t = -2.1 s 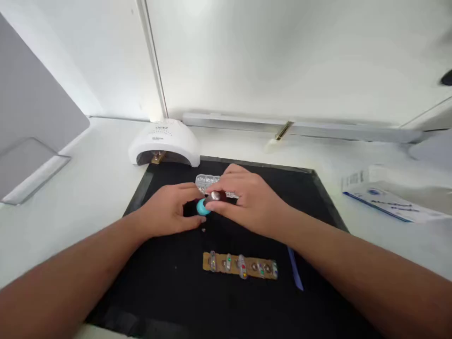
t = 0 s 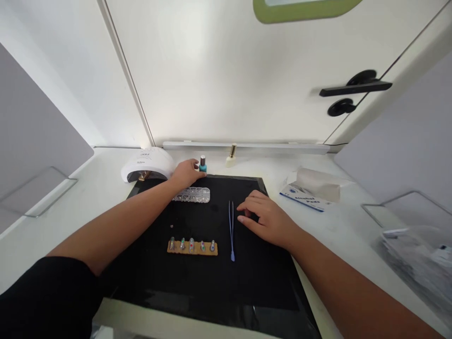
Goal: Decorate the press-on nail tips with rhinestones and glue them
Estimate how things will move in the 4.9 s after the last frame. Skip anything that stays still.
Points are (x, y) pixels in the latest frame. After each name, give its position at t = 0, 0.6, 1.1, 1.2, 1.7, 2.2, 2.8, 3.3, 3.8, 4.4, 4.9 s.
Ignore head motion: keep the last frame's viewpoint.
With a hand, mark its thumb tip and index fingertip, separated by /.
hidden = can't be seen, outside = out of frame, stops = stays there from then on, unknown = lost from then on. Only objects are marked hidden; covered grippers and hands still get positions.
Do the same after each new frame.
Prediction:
cardboard strip with colorful nail tips: (192, 248) (192, 248) (192, 248) (192, 248) (192, 248) (192, 248) (192, 248) (192, 248) (192, 248) (189, 235) (134, 186)
cardboard strip with silvery nail tips: (143, 176) (143, 176) (143, 176) (143, 176) (143, 176) (143, 178) (135, 225) (134, 241) stops
left hand: (204, 169)/(200, 165) (154, 256)/(163, 233) (168, 250)/(172, 240) (165, 249)/(171, 237) (145, 179)/(140, 175) (144, 184)/(140, 181) (117, 245)/(114, 247) (113, 258)/(122, 231) (165, 247)/(169, 235) (164, 241)/(165, 233) (123, 198)/(119, 195)
right hand: (239, 214)/(239, 215) (240, 214)/(232, 213) (241, 213)/(231, 212) (242, 210)/(232, 209) (248, 207)/(237, 206) (247, 209)/(237, 210) (244, 208)/(235, 206) stops

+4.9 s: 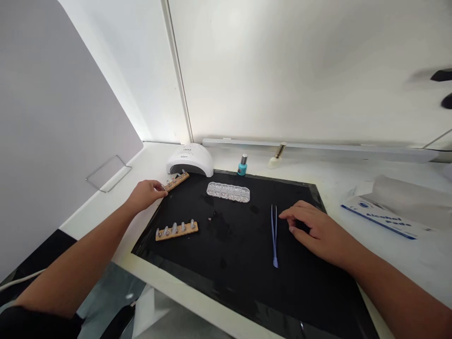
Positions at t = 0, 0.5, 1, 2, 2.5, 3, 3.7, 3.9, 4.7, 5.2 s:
cardboard strip with colorful nail tips: (176, 182) (182, 174) (185, 172) stops
cardboard strip with silvery nail tips: (177, 231) (177, 231) (177, 231) (177, 231) (177, 231) (177, 231) (177, 231) (177, 231) (216, 240) (227, 237)
left hand: (166, 192)/(162, 189) (177, 180)/(173, 177) (177, 178)/(173, 174) (176, 167)/(172, 162) (199, 155)/(200, 148) (197, 154)/(197, 146) (153, 239)/(159, 221) (161, 238)/(164, 225) (196, 242)/(195, 238) (209, 238)/(208, 231)
right hand: (289, 224)/(280, 220) (290, 224)/(282, 221) (290, 222)/(283, 221) (294, 222)/(287, 224) (296, 222)/(290, 224) (295, 222)/(289, 222) (288, 223)/(280, 220) (282, 220)/(279, 213) (283, 218)/(281, 210) (293, 224)/(284, 218)

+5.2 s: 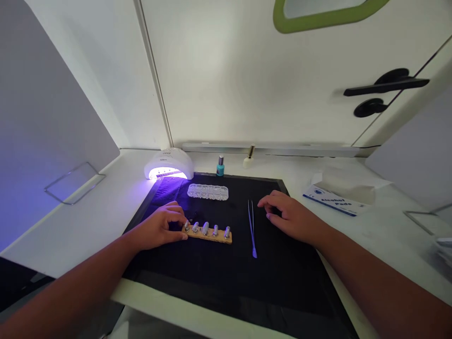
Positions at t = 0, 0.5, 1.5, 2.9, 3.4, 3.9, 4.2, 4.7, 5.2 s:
cardboard strip with silvery nail tips: (208, 234) (209, 244) (211, 247) (211, 247) (211, 247) (211, 247) (211, 247) (201, 242) (189, 235)
small white wipe pad: hidden hidden hidden hidden hidden (206, 193) (195, 205) (172, 191) (199, 207)
left hand: (190, 237)/(189, 230) (189, 247)/(191, 239) (189, 256)/(192, 241) (240, 190)/(236, 182) (239, 189)/(236, 182) (207, 192)/(208, 194) (192, 203)/(196, 204) (169, 191)/(173, 190) (194, 203)/(200, 208)
right hand: (265, 213)/(258, 209) (261, 219)/(248, 216) (257, 218)/(244, 218) (269, 225)/(257, 221) (265, 224)/(258, 221) (262, 233)/(249, 230) (266, 278)/(243, 257) (240, 284)/(220, 246) (223, 254)/(208, 226)

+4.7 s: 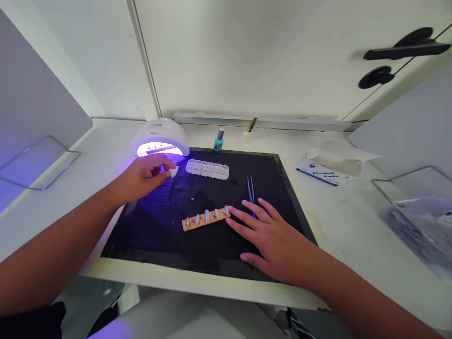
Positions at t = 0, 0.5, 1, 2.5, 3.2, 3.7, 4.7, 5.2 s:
cardboard strip with silvery nail tips: (207, 218) (195, 214) (194, 216) (193, 216) (193, 216) (193, 215) stops
small white wipe pad: (173, 171) (206, 188) (210, 196) (212, 198) (213, 198) (209, 191) (206, 186) (201, 200)
left hand: (170, 171)/(173, 170) (200, 183)/(206, 189) (210, 195)/(213, 198) (210, 193)/(214, 199) (211, 195)/(213, 200) (207, 193)/(206, 196) (204, 183)/(203, 186) (199, 198)/(201, 202)
right hand: (243, 250)/(224, 220) (228, 227)/(212, 203) (216, 230)/(205, 202) (212, 231)/(205, 204) (212, 231)/(206, 204) (212, 230)/(204, 201) (219, 230)/(208, 200) (207, 237)/(207, 209)

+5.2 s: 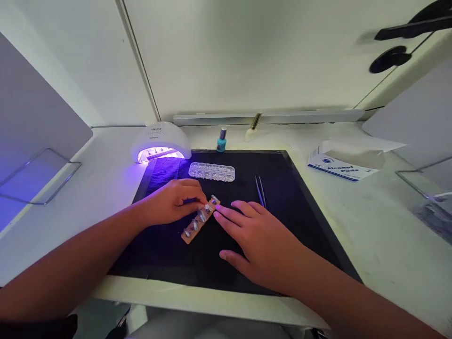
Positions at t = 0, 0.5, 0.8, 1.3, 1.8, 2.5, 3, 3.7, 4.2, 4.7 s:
small white wipe pad: (206, 206) (210, 209) (211, 211) (206, 206) (206, 207) (205, 206) (200, 212) (203, 220) (202, 220) (199, 213)
left hand: (204, 204)/(207, 208) (207, 204)/(212, 208) (210, 208)/(213, 212) (204, 201)/(206, 208) (203, 202)/(203, 209) (202, 201)/(203, 208) (196, 206)/(201, 213) (199, 215)/(204, 221) (199, 218)/(202, 223) (197, 208)/(198, 214)
right hand: (216, 247)/(213, 215) (209, 249)/(204, 212) (207, 250)/(205, 214) (206, 248)/(203, 213) (206, 247)/(203, 212) (207, 248)/(203, 212) (211, 248)/(204, 213) (204, 257)/(197, 222) stops

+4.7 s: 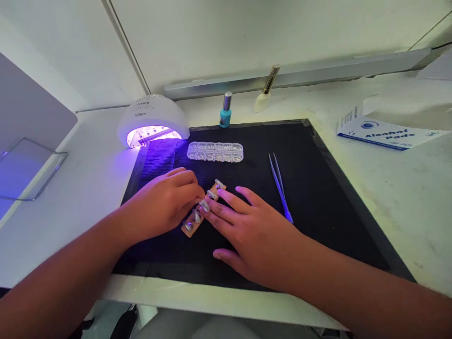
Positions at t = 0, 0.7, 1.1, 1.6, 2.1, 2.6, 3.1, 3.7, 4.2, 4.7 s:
small white wipe pad: (202, 202) (202, 202) (205, 210) (203, 200) (194, 192) (194, 214) (197, 218) (196, 218) (195, 217) (193, 213)
left hand: (199, 196)/(201, 203) (200, 199)/(201, 206) (206, 206)/(202, 214) (198, 198)/(197, 204) (192, 190)/(191, 193) (193, 209)/(199, 213) (193, 210)/(200, 218) (194, 211)/(200, 221) (193, 207)/(196, 217) (189, 205)/(191, 215)
right hand: (209, 248)/(200, 210) (209, 248)/(199, 208) (209, 248)/(200, 209) (209, 249)/(200, 208) (209, 249)/(199, 209) (213, 255)/(201, 211) (210, 266)/(195, 224) (203, 260)/(191, 219) stops

